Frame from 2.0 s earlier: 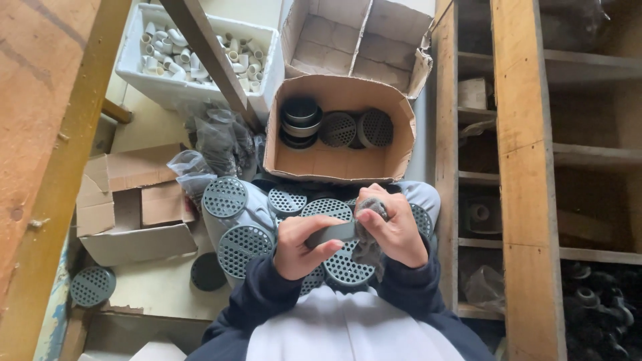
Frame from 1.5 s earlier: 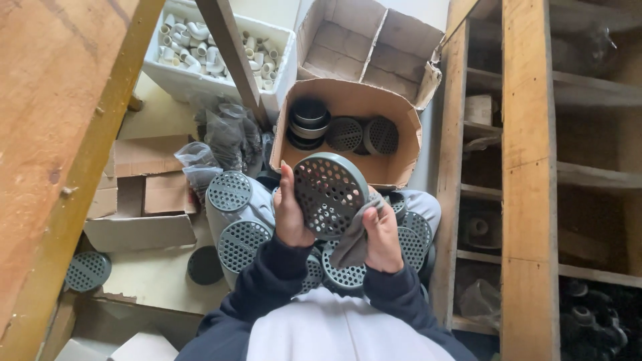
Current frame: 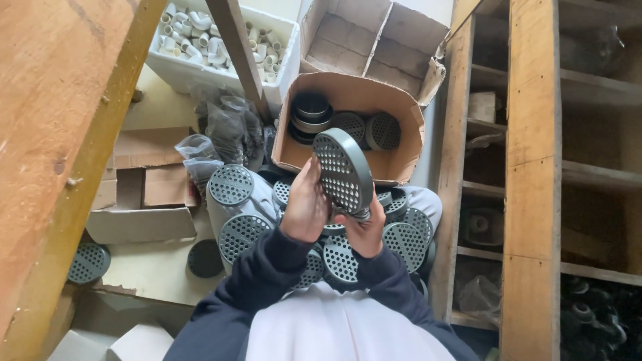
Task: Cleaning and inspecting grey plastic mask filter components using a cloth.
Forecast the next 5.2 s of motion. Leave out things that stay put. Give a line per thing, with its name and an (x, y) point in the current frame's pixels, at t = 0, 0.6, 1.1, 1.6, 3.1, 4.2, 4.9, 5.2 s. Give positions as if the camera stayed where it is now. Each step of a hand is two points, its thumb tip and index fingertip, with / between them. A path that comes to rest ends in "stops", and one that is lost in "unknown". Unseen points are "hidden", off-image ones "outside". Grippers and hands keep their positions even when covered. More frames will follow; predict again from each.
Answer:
grey cleaning cloth: (361, 214) (341, 213) (343, 207) (333, 171) (356, 178) (366, 173) (354, 187) (369, 159)
grey perforated filter cap: (343, 170) (322, 172) (331, 178) (311, 178) (332, 192) (348, 168) (349, 163) (345, 182)
left hand: (320, 154)/(335, 148) (295, 137)/(317, 135) (305, 163)/(332, 142) (280, 161)/(310, 134) (301, 171)/(336, 147) (341, 190)/(349, 185) (318, 178)/(331, 169) (326, 191)/(339, 177)
right hand: (331, 216)/(349, 184) (317, 216)/(329, 201) (332, 218)/(331, 195) (338, 200)/(332, 185) (350, 190)/(349, 178) (351, 189)/(348, 166) (348, 205)/(333, 190) (366, 174)/(357, 144)

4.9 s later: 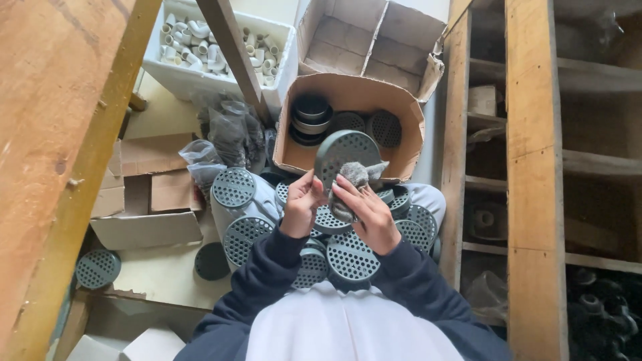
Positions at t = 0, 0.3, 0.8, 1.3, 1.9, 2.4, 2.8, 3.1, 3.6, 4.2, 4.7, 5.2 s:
grey cleaning cloth: (351, 186) (365, 157) (421, 222) (465, 216) (424, 165) (400, 136) (392, 125) (358, 182) (375, 188) (366, 214) (365, 214) (348, 231)
grey perforated filter cap: (348, 162) (345, 182) (384, 230) (412, 216) stops
grey perforated filter cap: (384, 129) (384, 129) (384, 129) (384, 129) (383, 128) (384, 114) (360, 158) (341, 199) (339, 204) (325, 189) (328, 191) (319, 189)
left hand: (317, 178)/(330, 168) (325, 190)/(338, 177) (360, 219)/(366, 200) (366, 207)/(370, 187) (374, 145)/(364, 130) (381, 113)/(376, 114) (377, 165)/(371, 149) (354, 202)/(349, 194) (339, 209)/(334, 205) (292, 161)/(305, 163) (325, 190)/(319, 149) (296, 155)/(309, 140)
right hand: (346, 203)/(330, 189) (363, 172)/(352, 142) (420, 223)/(425, 204) (471, 211)/(473, 211) (378, 151)/(382, 137) (397, 110)/(397, 117) (386, 149)/(379, 138) (381, 178)/(354, 176) (396, 175)/(369, 180) (366, 227)/(371, 209) (349, 231)/(367, 201) (325, 235)/(340, 217)

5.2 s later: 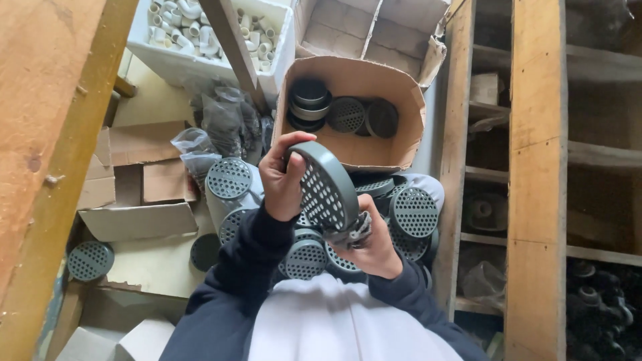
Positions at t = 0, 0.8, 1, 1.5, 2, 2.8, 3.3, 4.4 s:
grey cleaning cloth: (352, 232) (348, 170) (345, 180) (375, 166) (334, 201) (386, 174) (348, 173) (352, 152)
grey perforated filter cap: (322, 188) (332, 166) (314, 161) (354, 193) (339, 171) (331, 185) (329, 180) (333, 175)
left hand: (298, 152)/(311, 136) (321, 187)/(343, 200) (281, 175)/(313, 160) (333, 188)/(359, 204) (301, 172)/(332, 170) (310, 188)/(310, 150) (295, 180)/(315, 170) (308, 169)/(318, 155)
right hand: (328, 235)/(344, 217) (337, 183)/(344, 146) (333, 196)/(339, 160) (365, 180)/(377, 141) (329, 210)/(333, 172) (362, 168)/(374, 153) (351, 182)/(352, 176) (353, 157)/(349, 150)

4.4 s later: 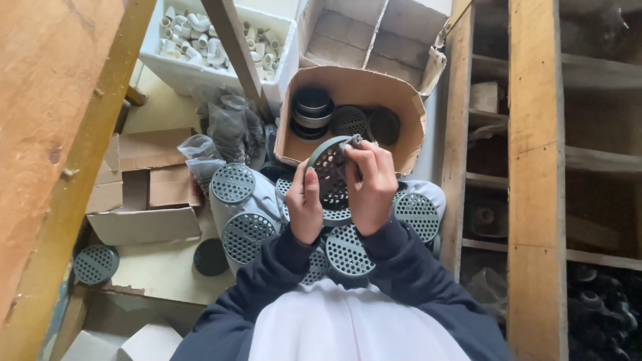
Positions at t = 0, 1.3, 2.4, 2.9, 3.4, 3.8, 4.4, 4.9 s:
grey cleaning cloth: (351, 152) (344, 225) (383, 169) (369, 183) (376, 161) (378, 109) (336, 152) (345, 141)
grey perforated filter cap: (333, 174) (306, 197) (349, 169) (349, 169) (349, 169) (349, 169) hidden hidden
grey perforated filter cap: (349, 121) (349, 121) (349, 121) (349, 121) (352, 101) (360, 124) (358, 148) (341, 154)
left hand: (309, 169)/(319, 156) (281, 196)/(283, 177) (343, 135)/(347, 132) (345, 146)/(338, 144) (338, 99)/(338, 96) (339, 112)/(341, 99) (315, 144)/(333, 132) (314, 148)/(326, 127)
right hand: (352, 157)/(348, 150) (343, 202)/(334, 179) (389, 139)/(378, 123) (353, 154)/(352, 142) (382, 125)/(362, 109) (434, 106)/(426, 84) (344, 152)/(333, 150) (364, 138)/(356, 137)

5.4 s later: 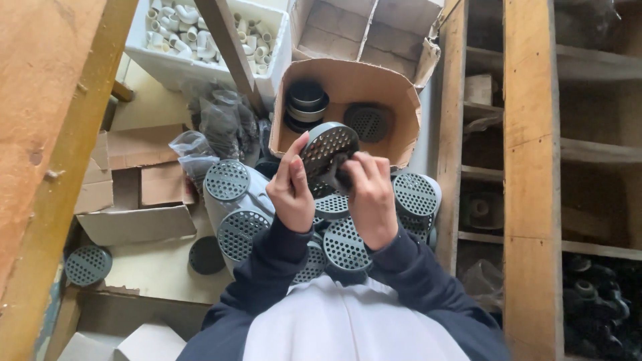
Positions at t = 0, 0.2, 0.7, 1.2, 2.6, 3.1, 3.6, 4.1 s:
grey cleaning cloth: (340, 172) (340, 161) (352, 172) (398, 148) (350, 169) (387, 151) (341, 177) (343, 172)
grey perforated filter cap: (329, 150) (348, 164) (329, 164) (356, 187) (339, 178) (353, 182) (329, 145) (325, 148)
left hand: (293, 160)/(303, 139) (315, 161)/(328, 141) (290, 143)/(306, 128) (330, 183)/(331, 180) (335, 197)/(329, 195) (339, 235)/(338, 190) (330, 164)/(320, 171) (290, 173)/(291, 150)
right hand: (357, 172)/(345, 167) (349, 151)/(344, 148) (343, 194)/(337, 189) (402, 149)/(398, 145) (368, 158)/(352, 151) (392, 160)/(382, 146) (336, 192)/(327, 197) (321, 197)/(301, 178)

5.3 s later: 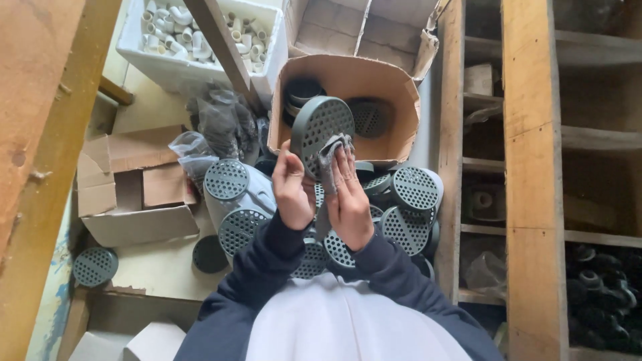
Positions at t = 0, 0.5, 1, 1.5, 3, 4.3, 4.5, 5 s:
grey cleaning cloth: (333, 160) (326, 173) (356, 191) (320, 221) (346, 234) hidden hidden (368, 165)
grey perforated filter cap: (323, 135) (319, 143) (325, 154) (326, 186) (328, 200) (349, 179) (349, 179) hidden
grey perforated filter cap: (369, 117) (369, 117) (369, 117) (369, 117) (369, 117) (369, 117) (358, 111) (350, 125)
left hand: (298, 159)/(305, 142) (279, 161)/(292, 144) (287, 153)/(295, 127) (304, 185)/(312, 129) (327, 184)/(319, 159) (354, 141)/(348, 134) (354, 114)/(343, 120) (343, 125)/(343, 94)
right hand: (340, 184)/(334, 157) (331, 198)/(320, 174) (363, 167)/(358, 150) (331, 192)/(310, 193) (349, 207)/(352, 218) (363, 156)/(363, 151) (360, 122)/(358, 123) (407, 121)/(405, 100)

